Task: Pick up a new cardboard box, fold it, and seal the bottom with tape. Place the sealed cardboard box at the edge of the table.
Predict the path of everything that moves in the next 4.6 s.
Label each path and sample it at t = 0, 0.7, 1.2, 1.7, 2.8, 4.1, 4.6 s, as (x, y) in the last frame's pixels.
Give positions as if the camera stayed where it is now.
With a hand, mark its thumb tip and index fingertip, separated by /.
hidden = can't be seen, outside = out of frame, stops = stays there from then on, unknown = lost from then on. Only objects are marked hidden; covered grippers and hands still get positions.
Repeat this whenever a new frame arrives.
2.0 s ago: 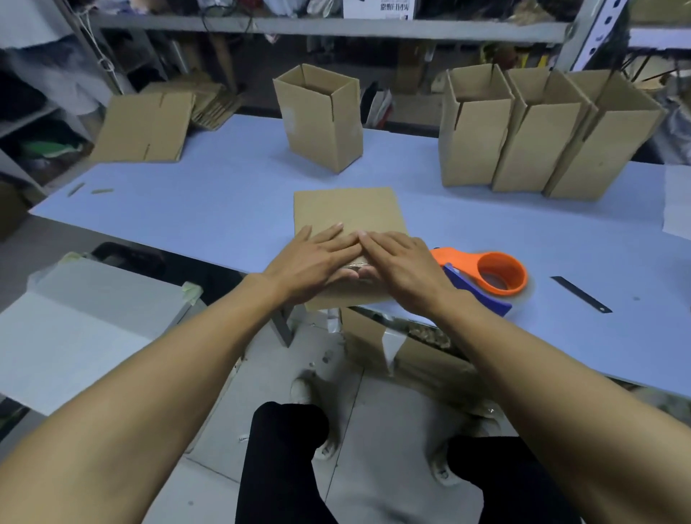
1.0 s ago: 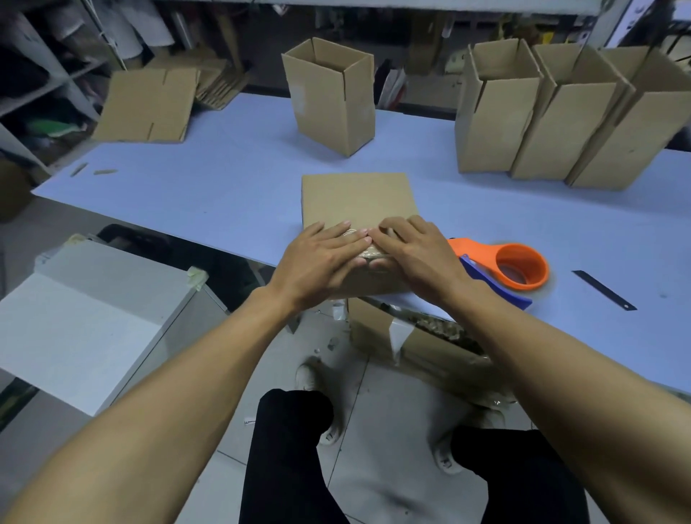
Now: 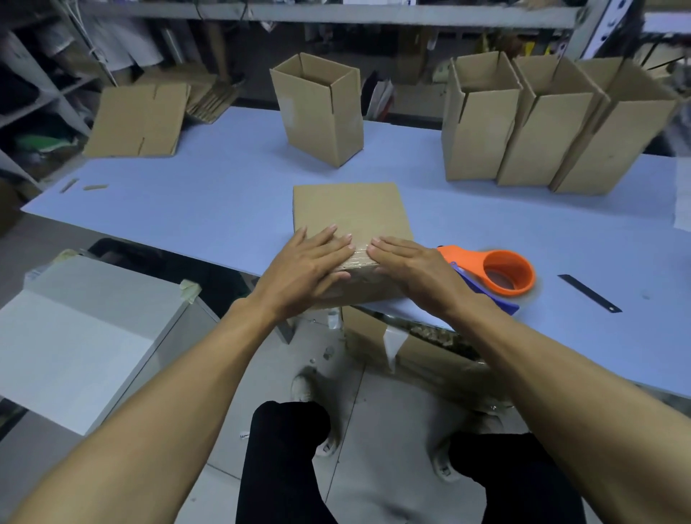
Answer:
brown cardboard box: (352, 238) (343, 231) (340, 210) (354, 181) (311, 203) (317, 111) (317, 106)
left hand: (347, 271)/(350, 246) (343, 263)/(344, 240) (321, 215)/(322, 195) (277, 194)/(298, 192) (280, 225)/(265, 210) (296, 133)/(282, 125) (304, 144)/(265, 128)
right hand: (390, 274)/(375, 251) (388, 261)/(379, 239) (403, 232)/(422, 193) (397, 202)/(407, 196) (366, 238)/(357, 225) (356, 133)/(354, 121) (358, 146)/(375, 119)

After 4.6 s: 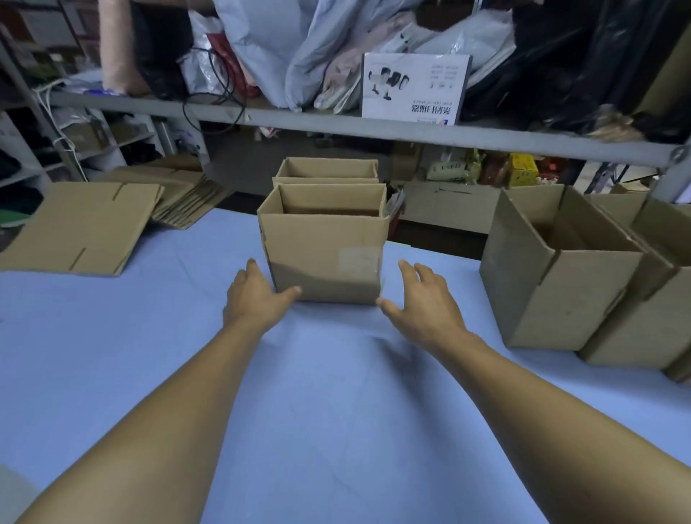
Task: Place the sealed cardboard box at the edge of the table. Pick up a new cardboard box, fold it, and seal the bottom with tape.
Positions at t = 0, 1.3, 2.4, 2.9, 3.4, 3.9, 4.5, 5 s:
brown cardboard box: (556, 270) (556, 270) (553, 277) (528, 433) (470, 517) (348, 450) outside (356, 512)
left hand: (300, 286)/(247, 258) (563, 393)/(528, 328) (550, 304)/(528, 294) (523, 454)/(508, 372) (365, 458)/outside outside outside outside
right hand: (380, 297)/(404, 258) (628, 400)/(617, 339) (612, 303)/(598, 293) outside outside/(571, 523) outside outside outside

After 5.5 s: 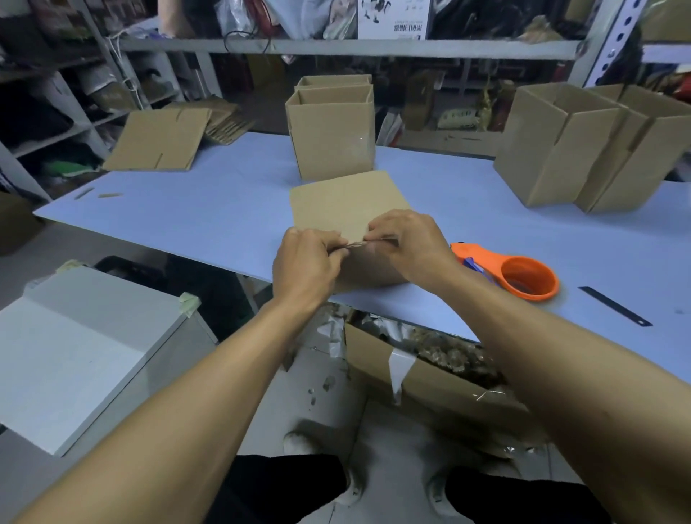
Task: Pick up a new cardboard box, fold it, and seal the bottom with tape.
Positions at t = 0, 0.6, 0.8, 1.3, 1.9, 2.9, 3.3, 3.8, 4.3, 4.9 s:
brown cardboard box: (351, 225) (359, 233) (364, 231) (380, 248) stops
orange and blue tape dispenser: (507, 272) (495, 282) (494, 283) (527, 271) (525, 267) (511, 269) (513, 260) (522, 256) (511, 259) (509, 260)
left hand: (345, 245)/(346, 237) (374, 241)/(369, 223) (394, 238)/(380, 234) (439, 257)/(434, 236) (476, 204)/(466, 225) (453, 219)/(455, 228) (450, 214)/(455, 222) (433, 200)/(439, 209) (433, 204)/(411, 196) (466, 250)/(444, 224)
right hand: (377, 244)/(370, 238) (476, 268)/(504, 258) (479, 279)/(499, 265) (547, 246)/(524, 244) (537, 229)/(549, 244) (493, 255)/(496, 233) (482, 242)/(497, 215) (488, 236)/(498, 205) (478, 245)/(485, 208) (466, 245)/(482, 222)

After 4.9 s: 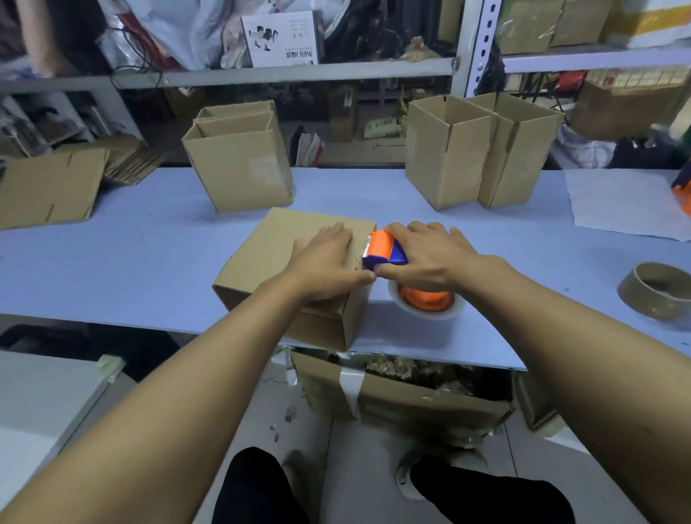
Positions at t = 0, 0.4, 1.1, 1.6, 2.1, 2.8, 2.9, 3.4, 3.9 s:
orange and blue tape dispenser: (412, 272) (417, 272) (443, 282) (421, 280) (424, 281) (420, 259) (415, 257) (409, 243) (407, 248)
left hand: (373, 268)/(352, 244) (359, 260)/(354, 236) (358, 259)/(356, 231) (371, 249)/(354, 233) (365, 260)/(359, 223) (368, 205)/(364, 220) (374, 222)/(370, 240) (358, 204)/(369, 225) (357, 226)/(360, 230)
right hand: (371, 264)/(386, 237) (383, 274)/(395, 232) (405, 277)/(418, 246) (368, 273)/(394, 256) (374, 284)/(391, 270) (392, 260)/(405, 222) (388, 257)/(402, 217) (382, 236)/(395, 186) (377, 241)/(390, 190)

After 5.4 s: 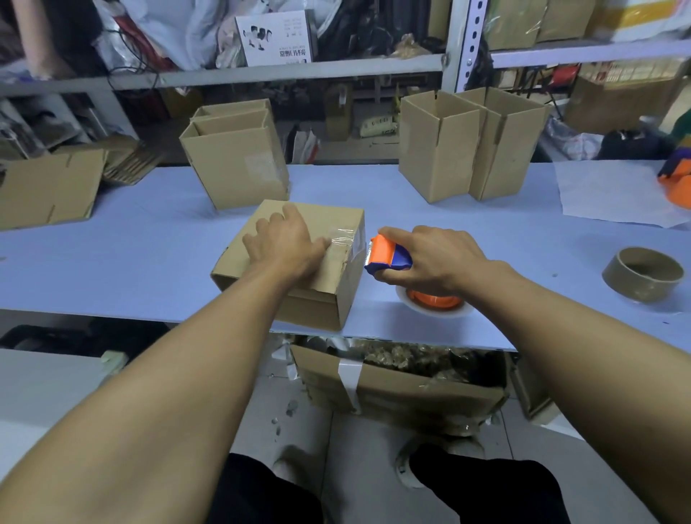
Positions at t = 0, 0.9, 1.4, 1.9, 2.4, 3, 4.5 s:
brown cardboard box: (292, 263) (289, 261) (290, 261) (289, 257) (284, 254) (298, 250) (302, 258)
orange and blue tape dispenser: (416, 272) (424, 281) (401, 279) (397, 275) (395, 273) (441, 267) (443, 273)
left hand: (326, 232)/(291, 217) (342, 264)/(338, 228) (341, 260)/(337, 229) (340, 257)/(334, 218) (333, 260)/(329, 215) (319, 278)/(327, 230) (310, 265)/(301, 247)
right hand: (375, 266)/(383, 234) (389, 276)/(394, 246) (369, 277)/(378, 257) (350, 276)/(371, 255) (349, 281)/(368, 262) (433, 288)/(411, 247) (319, 267)/(324, 237)

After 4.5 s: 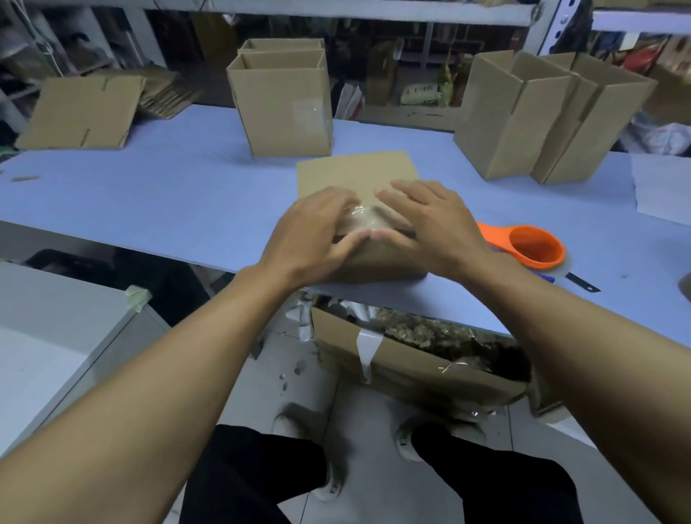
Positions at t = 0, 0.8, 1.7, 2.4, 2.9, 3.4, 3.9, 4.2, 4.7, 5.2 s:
brown cardboard box: (362, 215) (365, 212) (365, 213) (366, 214) (381, 161) (382, 136) (363, 228) (359, 230) (363, 221) (363, 218)
left hand: (365, 225)/(356, 205) (363, 238)/(357, 197) (356, 240)/(348, 203) (347, 189)/(349, 185) (335, 97)/(320, 67) (321, 167)/(323, 161) (312, 211)/(289, 189) (304, 216)/(289, 193) (301, 226)/(312, 207) (334, 235)/(317, 206)
right hand: (374, 228)/(380, 198) (370, 236)/(371, 201) (371, 243)/(385, 205) (389, 261)/(386, 177) (389, 209)/(418, 122) (435, 139)/(458, 117) (420, 211)/(416, 220) (416, 209)/(432, 181) (349, 253)/(359, 218) (421, 246)/(398, 224)

